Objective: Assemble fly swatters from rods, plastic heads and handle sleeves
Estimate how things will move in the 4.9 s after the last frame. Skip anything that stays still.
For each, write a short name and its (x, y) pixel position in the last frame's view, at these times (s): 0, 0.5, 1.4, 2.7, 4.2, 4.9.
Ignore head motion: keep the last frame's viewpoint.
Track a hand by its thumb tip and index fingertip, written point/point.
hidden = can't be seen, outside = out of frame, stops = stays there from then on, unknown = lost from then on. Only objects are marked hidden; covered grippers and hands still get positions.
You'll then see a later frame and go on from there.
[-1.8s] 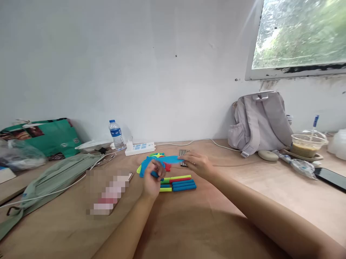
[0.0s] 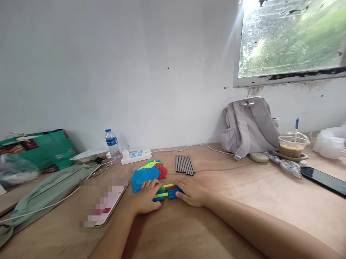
blue swatter head: (145, 176) (145, 176) (146, 174) (149, 162) (147, 165) (147, 165)
blue handle sleeve: (158, 199) (169, 200) (159, 207) (161, 196) (153, 196) (150, 195)
blue handle sleeve: (175, 196) (185, 198) (179, 198) (191, 194) (168, 194) (169, 194)
blue handle sleeve: (174, 193) (185, 194) (179, 194) (189, 191) (168, 191) (169, 191)
stack of colored swatter heads: (153, 172) (153, 172) (153, 171) (154, 163) stops
bunch of colored handle sleeves: (167, 191) (178, 192) (170, 190) (175, 185) (160, 189) (158, 189)
left hand: (157, 203)/(165, 186) (175, 200)/(178, 184) (149, 186)/(153, 179) (155, 169)/(156, 163) (156, 198)/(158, 183) (157, 198)/(159, 182)
right hand: (177, 195)/(173, 184) (192, 197)/(185, 187) (183, 195)/(178, 183) (165, 217)/(162, 202) (175, 184)/(171, 175) (183, 172)/(181, 166)

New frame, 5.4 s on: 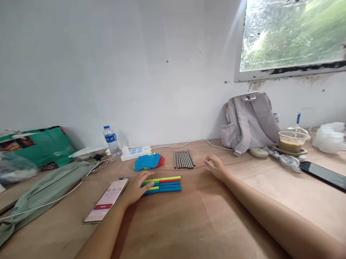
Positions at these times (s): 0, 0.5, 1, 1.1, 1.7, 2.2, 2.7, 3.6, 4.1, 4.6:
blue handle sleeve: (170, 190) (170, 190) (170, 190) (170, 190) (174, 190) (177, 189) (175, 193) (181, 187) (185, 189) (184, 192)
metal rod: (192, 158) (192, 158) (192, 158) (192, 158) (199, 156) (204, 165) (207, 166) (213, 159) (211, 171) (216, 184)
left hand: (153, 182)/(155, 174) (130, 170)/(132, 172) (139, 174)/(139, 180) (138, 174)/(138, 180) (181, 188)/(181, 189) (176, 191)/(179, 190) (176, 196)/(182, 194) (181, 189)/(189, 182) (187, 191)/(192, 187) (189, 194)/(193, 189)
right hand: (205, 161)/(208, 165) (242, 158)/(247, 161) (231, 160)/(236, 163) (229, 161)/(233, 165) (203, 167)/(200, 165) (212, 172)/(213, 173) (214, 171)/(216, 173) (210, 163)/(212, 166) (207, 174)/(206, 175) (208, 177)/(202, 184)

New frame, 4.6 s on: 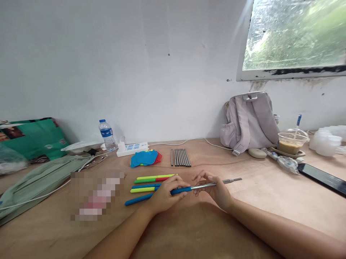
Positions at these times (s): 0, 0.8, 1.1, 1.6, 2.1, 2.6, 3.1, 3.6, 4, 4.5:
blue swatter head: (144, 158) (144, 158) (144, 158) (145, 157) (147, 157) (158, 152) (174, 173) stops
blue handle sleeve: (181, 191) (217, 182) (216, 184) (220, 185) (220, 181) (219, 187) (217, 186) hidden hidden hidden
metal rod: (216, 183) (227, 160) (223, 158) (220, 154) (225, 154) (219, 163) (219, 160) (202, 170) (203, 170) (203, 168)
left hand: (186, 193)/(191, 188) (146, 165)/(148, 167) (143, 169)/(146, 171) (148, 165)/(150, 155) (142, 156)/(144, 154) (146, 148)/(147, 149) (164, 161)/(164, 166) (171, 165)/(166, 161) stops
right hand: (207, 176)/(200, 183) (216, 164)/(212, 164) (213, 166)/(212, 170) (215, 155)/(214, 158) (227, 145)/(224, 157) (219, 154)/(218, 166) (219, 156)/(216, 164) (207, 176)/(197, 168) (209, 174)/(200, 167) (208, 172)/(200, 165)

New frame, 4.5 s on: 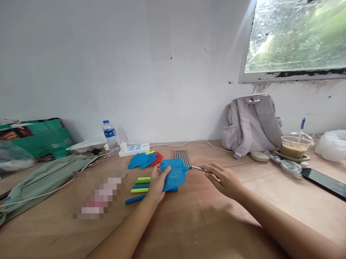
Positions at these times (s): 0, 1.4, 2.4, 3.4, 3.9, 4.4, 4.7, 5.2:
blue swatter head: (173, 173) (177, 182) (223, 157) stops
blue handle sleeve: (136, 199) (136, 199) (136, 199) (143, 197) (143, 203) (195, 196) (195, 193) (202, 193)
blue handle sleeve: hidden (233, 180) (271, 181) (266, 185) stops
metal rod: (203, 170) (208, 181) (241, 167) (244, 169) stops
metal rod: (188, 158) (188, 158) (188, 158) (188, 158) (194, 159) (217, 152) (216, 162) (189, 161)
left hand: (172, 166)/(166, 164) (184, 182)/(181, 179) (153, 164)/(153, 163) (140, 199)/(147, 196) (144, 207)/(151, 203) (194, 185)/(194, 184) (197, 188)/(195, 184) (201, 197)/(203, 189)
right hand: (208, 175)/(199, 167) (205, 184)/(202, 183) (237, 163)/(236, 160) (190, 168)/(190, 166) (200, 164)/(200, 164) (209, 158)/(207, 159) (207, 167)/(205, 169) (195, 176)/(197, 187)

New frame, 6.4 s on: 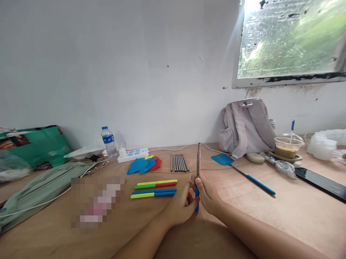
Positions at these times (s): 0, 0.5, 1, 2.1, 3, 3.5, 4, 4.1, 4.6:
blue swatter head: (141, 165) (142, 165) (140, 167) (148, 163) (165, 173) (168, 177) (169, 179) stops
blue handle sleeve: (197, 199) (197, 204) (200, 187) (199, 184) (205, 180) (208, 178) (211, 177) (211, 177) (223, 178)
metal rod: (198, 163) (197, 175) (208, 166) (199, 161) (197, 165) (193, 172) (196, 172) stops
left hand: (198, 197)/(198, 193) (136, 173)/(142, 164) (141, 175)/(146, 169) (143, 162)/(144, 157) (159, 166)/(158, 163) (164, 167)/(164, 165) (166, 169)/(166, 167) stops
right hand: (198, 179)/(194, 187) (194, 192)/(194, 199) (202, 176)/(200, 177) (197, 172)/(197, 178) (201, 170)/(199, 172) (200, 177)/(203, 180) stops

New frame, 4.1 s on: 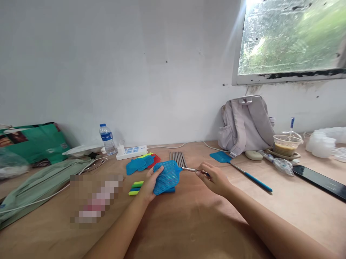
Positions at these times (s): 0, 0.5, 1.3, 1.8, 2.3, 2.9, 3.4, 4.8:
blue swatter head: (167, 177) (166, 177) (166, 183) (166, 183) (165, 183) (206, 138) (220, 154) (219, 154)
blue handle sleeve: (208, 175) (221, 176) (225, 172) (224, 175) (222, 180) (250, 165) (259, 177) (256, 177)
metal rod: (194, 170) (195, 170) (197, 177) (197, 178) (196, 181) (225, 150) (237, 158) (236, 165)
metal rod: (184, 159) (184, 159) (184, 159) (184, 159) (184, 159) (184, 159) (184, 159) (199, 149)
left hand: (164, 167)/(164, 165) (165, 167)/(164, 167) (171, 179)/(167, 171) (173, 180)/(168, 171) (172, 183)/(168, 174) (142, 161)/(148, 163) (145, 166)/(145, 170) (173, 183)/(174, 183)
right hand: (198, 173)/(199, 176) (198, 173)/(199, 176) (201, 178)/(201, 180) (200, 180)/(202, 184) (197, 183)/(200, 186) (223, 153)/(223, 151) (230, 161)/(231, 160) (199, 157)/(199, 156)

